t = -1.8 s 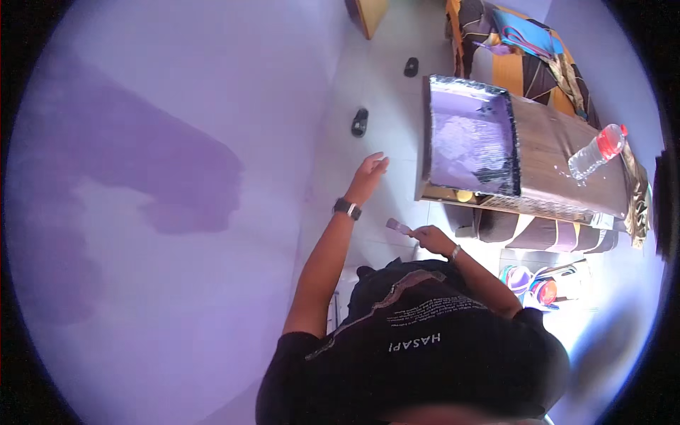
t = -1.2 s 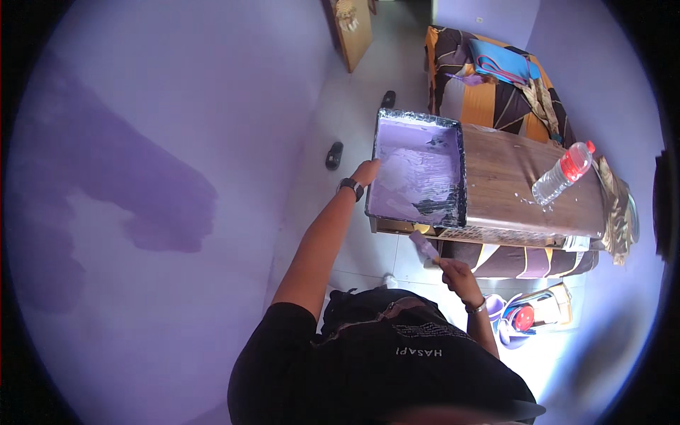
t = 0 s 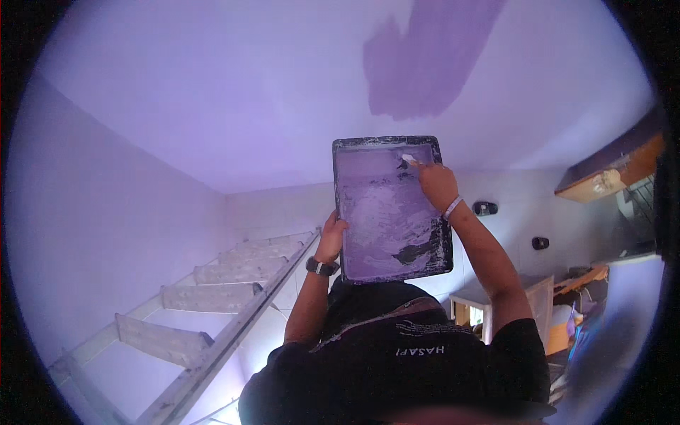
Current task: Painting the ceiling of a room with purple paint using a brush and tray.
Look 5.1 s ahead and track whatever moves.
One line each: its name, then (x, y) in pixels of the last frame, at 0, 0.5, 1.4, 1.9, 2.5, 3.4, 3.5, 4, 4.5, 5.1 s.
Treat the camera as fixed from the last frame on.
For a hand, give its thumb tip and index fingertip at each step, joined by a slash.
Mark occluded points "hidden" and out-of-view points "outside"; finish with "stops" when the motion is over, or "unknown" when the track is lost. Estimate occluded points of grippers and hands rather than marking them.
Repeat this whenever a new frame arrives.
black paint tray: (391, 207) (382, 229) (344, 273) (341, 272) (339, 273) (342, 273) (339, 274) (349, 277) (356, 264) (354, 266)
small paintbrush: (415, 164) (413, 189) (473, 142) (460, 140) (451, 113) (453, 112) (439, 83) (459, 139) (444, 81) (423, 90)
left hand: (346, 222)/(347, 209) (338, 246)/(339, 233) (324, 309)/(325, 296) (320, 311)/(322, 299) (317, 312)/(321, 300) (321, 312)/(324, 304) (321, 314)/(324, 305) (327, 316)/(330, 307) (336, 307)/(337, 298) (335, 306)/(336, 295)
right hand: (426, 174)/(419, 168) (422, 192)/(420, 196) (484, 144)/(478, 155) (464, 142)/(466, 153) (455, 116)/(456, 129) (460, 114)/(461, 123) (453, 86)/(454, 95) (461, 135)/(464, 143) (447, 82)/(448, 93) (428, 92)/(432, 105)

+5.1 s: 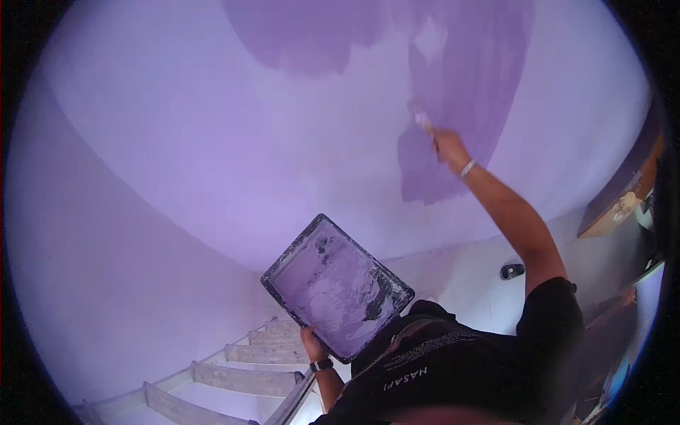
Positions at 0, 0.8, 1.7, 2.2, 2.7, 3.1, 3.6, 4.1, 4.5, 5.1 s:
black paint tray: (337, 288) (331, 290) (332, 295) (344, 300) (362, 283) (368, 285) (366, 285) (348, 299) (342, 294) (342, 294)
small paintbrush: (427, 126) (422, 169) (424, 80) (429, 214) (361, 244) (360, 238) (376, 239) (445, 121) (420, 15) (445, 7)
left hand: (314, 327)/(314, 316) (308, 330)/(308, 319) (309, 336)/(311, 328) (321, 341)/(321, 331) (339, 319)/(337, 308) (348, 323)/(344, 310) (342, 324)/(337, 314) (325, 339)/(321, 327) (318, 335)/(315, 324) (319, 333)/(317, 322)
right hand: (431, 129)/(433, 140) (424, 163)/(425, 173) (431, 96)/(429, 105) (432, 213)/(431, 222) (376, 242)/(370, 237) (374, 237)/(371, 235) (390, 234)/(390, 239) (458, 122)/(452, 129) (432, 24)/(422, 31) (456, 16)/(450, 18)

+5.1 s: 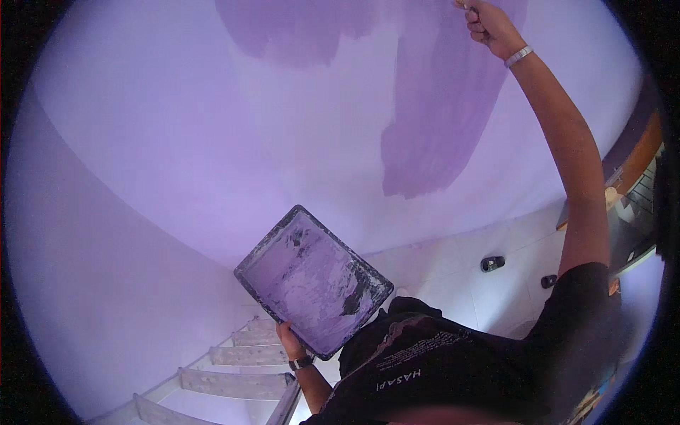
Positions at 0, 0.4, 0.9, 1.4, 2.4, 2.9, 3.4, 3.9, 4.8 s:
small paintbrush: (460, 5) (447, 97) (411, 103) (425, 16) (402, 239) (381, 253) (399, 264) (391, 251) (423, 218)
left hand: (291, 323)/(288, 310) (288, 326)/(286, 314) (290, 326)/(288, 314) (299, 320)/(297, 308) (294, 319)/(295, 308) (281, 318)/(285, 311) (289, 316)/(292, 309) (252, 286)/(260, 277) (298, 319)/(295, 307)
right hand: (470, 17)/(463, 17) (455, 98)/(456, 101) (422, 106)/(421, 111) (433, 24)/(433, 30) (412, 239)/(414, 242) (381, 265)/(384, 274) (387, 282)/(392, 280) (378, 269)/(384, 271) (430, 223)/(430, 232)

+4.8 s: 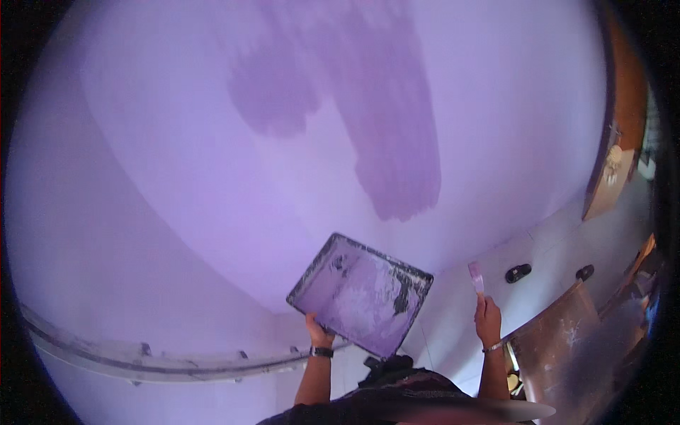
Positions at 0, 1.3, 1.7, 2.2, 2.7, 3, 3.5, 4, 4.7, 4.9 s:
black paint tray: (360, 294) (356, 287) (345, 311) (334, 286) (343, 276) (350, 274) (348, 274) (352, 280) (330, 280) (327, 282)
small paintbrush: (479, 288) (344, 262) (334, 292) (373, 287) (504, 207) (487, 166) (508, 185) (524, 229) (485, 232) (406, 157)
left hand: (317, 311)/(324, 301) (328, 307)/(335, 297) (314, 331)/(325, 319) (294, 315)/(307, 306) (293, 306)/(310, 297) (300, 306)/(316, 296) (298, 305)/(315, 295) (301, 309)/(318, 298) (292, 307)/(305, 300) (292, 308)/(304, 299)
right hand: (481, 296)/(479, 305) (356, 259)/(352, 256) (340, 296)/(345, 291) (374, 306)/(376, 305) (501, 216)/(505, 220) (487, 189)/(491, 187) (510, 197)/(509, 195) (522, 230)/(523, 238) (484, 234)/(483, 244) (408, 176)/(413, 182)

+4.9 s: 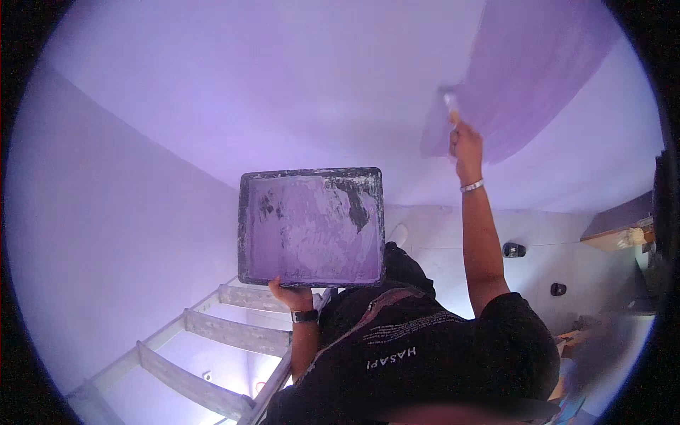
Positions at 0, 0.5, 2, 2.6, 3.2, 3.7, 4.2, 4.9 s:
black paint tray: (311, 227) (302, 234) (299, 243) (278, 257) (270, 264) (280, 250) (281, 244) (285, 237)
small paintbrush: (454, 114) (425, 159) (412, 110) (269, 240) (244, 252) (274, 237) (401, 140) (406, 149)
left hand: (278, 277)/(281, 262) (269, 281)/(273, 267) (271, 290)/(273, 275) (260, 292)/(263, 279) (257, 298)/(257, 286) (261, 289)/(266, 276) (258, 286)/(262, 273) (262, 280)/(266, 269)
right hand: (458, 124)/(451, 127) (429, 158)/(425, 164) (420, 122)/(413, 119) (282, 238)/(284, 234) (254, 253)/(252, 247) (286, 235)/(286, 242) (411, 146)/(403, 148) (416, 147)/(411, 150)

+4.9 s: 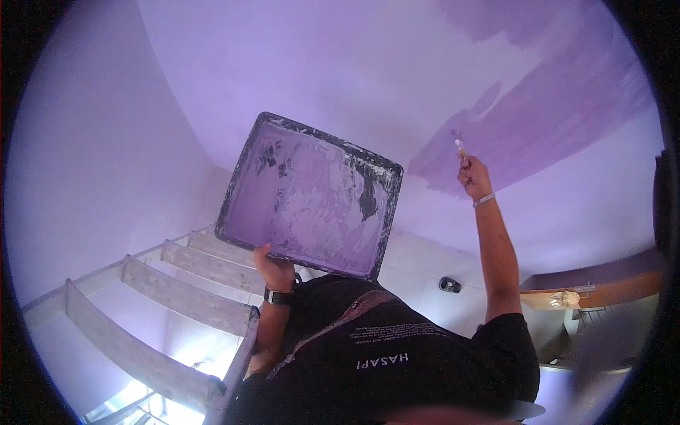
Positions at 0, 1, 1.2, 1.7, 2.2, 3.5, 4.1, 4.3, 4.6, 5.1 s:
black paint tray: (310, 197) (310, 195) (310, 196) (314, 195) (313, 198) (346, 211) (352, 216) (335, 197) (286, 199) (262, 201)
small paintbrush: (461, 150) (515, 87) (469, 143) (505, 92) (493, 74) (514, 103) (440, 175) (456, 149) (314, 147) (238, 164)
left hand: (266, 245)/(270, 231) (265, 245)/(270, 231) (266, 244)/(269, 229) (268, 245)/(272, 228) (268, 245)/(273, 230) (298, 261)/(297, 242) (307, 276)/(307, 254) (280, 247)/(283, 229) (244, 242)/(252, 224) (224, 243)/(234, 224)
right hand: (471, 152)/(466, 153) (516, 103)/(508, 102) (479, 145)/(473, 144) (509, 108)/(501, 109) (498, 95)/(492, 96) (517, 115)/(511, 120) (447, 180)/(439, 187) (460, 165)/(454, 159) (334, 151)/(329, 141) (255, 165)/(254, 162)

